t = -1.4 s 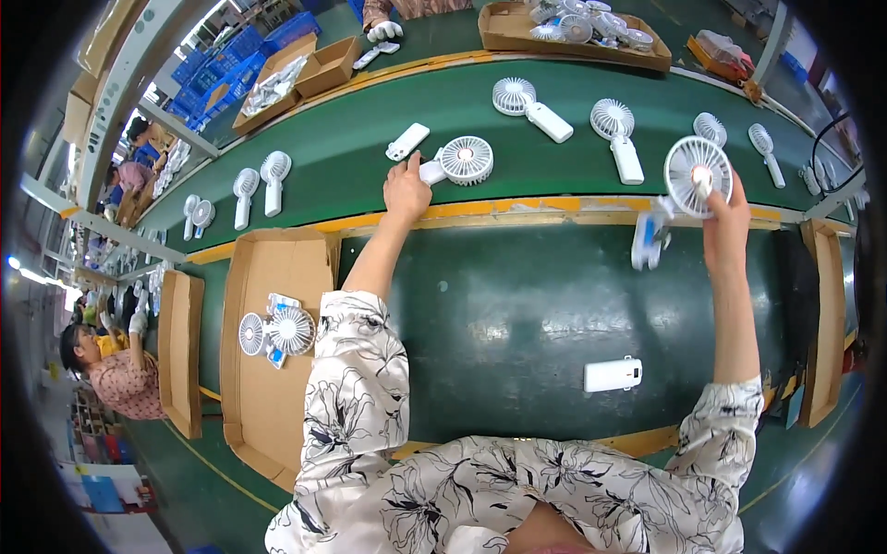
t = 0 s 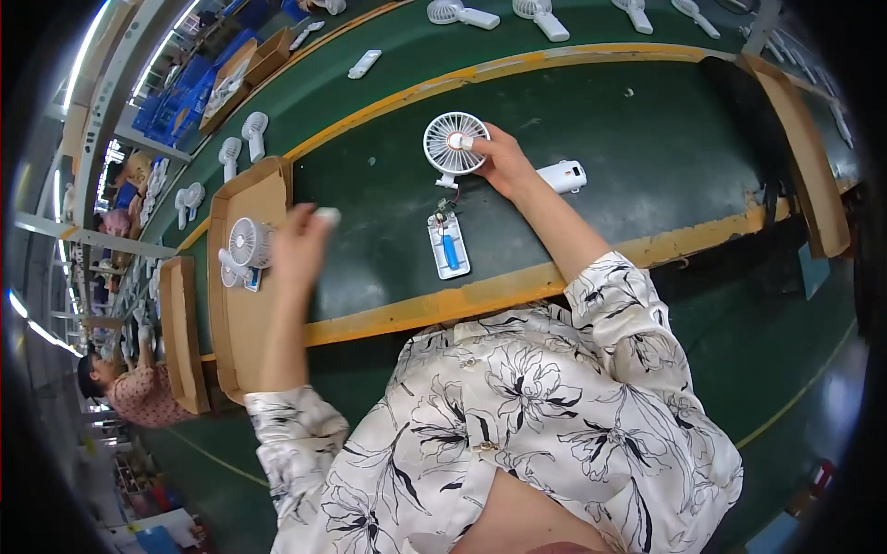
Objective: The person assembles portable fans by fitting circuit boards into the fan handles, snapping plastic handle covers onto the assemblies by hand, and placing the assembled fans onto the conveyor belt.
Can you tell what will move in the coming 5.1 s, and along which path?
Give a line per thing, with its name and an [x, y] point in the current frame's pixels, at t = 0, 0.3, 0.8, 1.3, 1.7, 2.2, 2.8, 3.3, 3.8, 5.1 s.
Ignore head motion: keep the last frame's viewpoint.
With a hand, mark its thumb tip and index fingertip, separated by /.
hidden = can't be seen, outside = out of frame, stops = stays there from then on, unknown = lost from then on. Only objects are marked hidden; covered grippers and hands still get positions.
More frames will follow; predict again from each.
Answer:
white portable fan with open handle and blue battery: [450, 169] [451, 172] [429, 205] [433, 212] [438, 197] [443, 181] [450, 193] [429, 163] [436, 167] [437, 162]
white portable fan with open handle and blue battery: [251, 245] [265, 266] stops
white plastic handle cover: [560, 177] [560, 177] [560, 177] [560, 177] [560, 177] [531, 174] [508, 96] stops
white plastic handle cover: [364, 64] [364, 64] [364, 64] [364, 64] [364, 64] [364, 64] [425, 43] [475, 75] [495, 78] [495, 78]
left hand: [304, 221]/[287, 207] [453, 237]/[413, 205] [401, 229]/[446, 234] [440, 246]/[450, 233] [436, 219]/[447, 217] [440, 197]/[454, 196] [444, 203]/[460, 206] [421, 175]/[442, 176] [435, 188]/[450, 183] [427, 170]/[448, 172]
right hand: [472, 143]/[462, 126] [468, 142]/[464, 124] [446, 176]/[440, 142] [442, 179]/[442, 148] [441, 166]/[438, 145] [539, 196]/[532, 160] [441, 47]/[429, 39] [494, 80]/[473, 61] [459, 186]/[452, 170] [469, 168]/[455, 160]

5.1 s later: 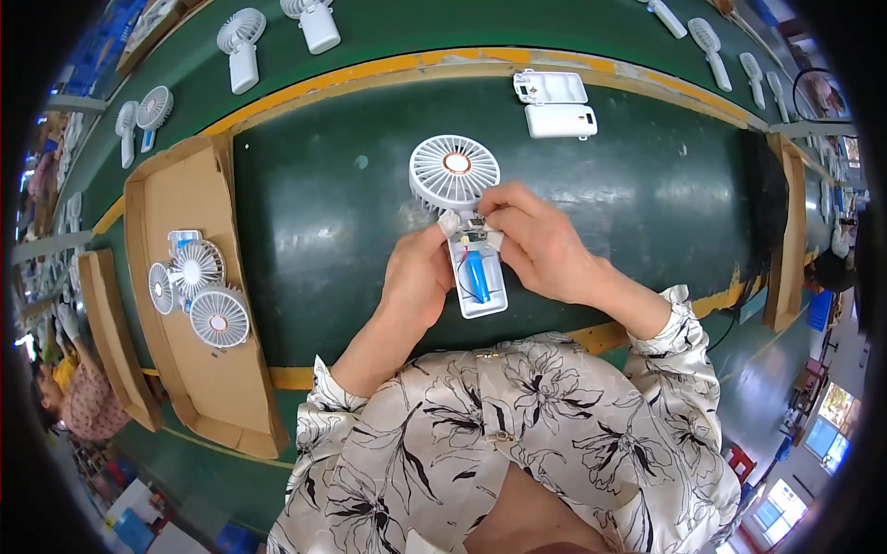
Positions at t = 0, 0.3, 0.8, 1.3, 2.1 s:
left hand: [447, 216]/[470, 218] [447, 217]/[472, 217] [450, 219]/[475, 223] [452, 220]/[475, 227] [474, 249]/[483, 240]
right hand: [508, 236]/[496, 226] [513, 234]/[492, 225] [509, 235]/[493, 224] [512, 242]/[493, 228] [502, 266]/[492, 246]

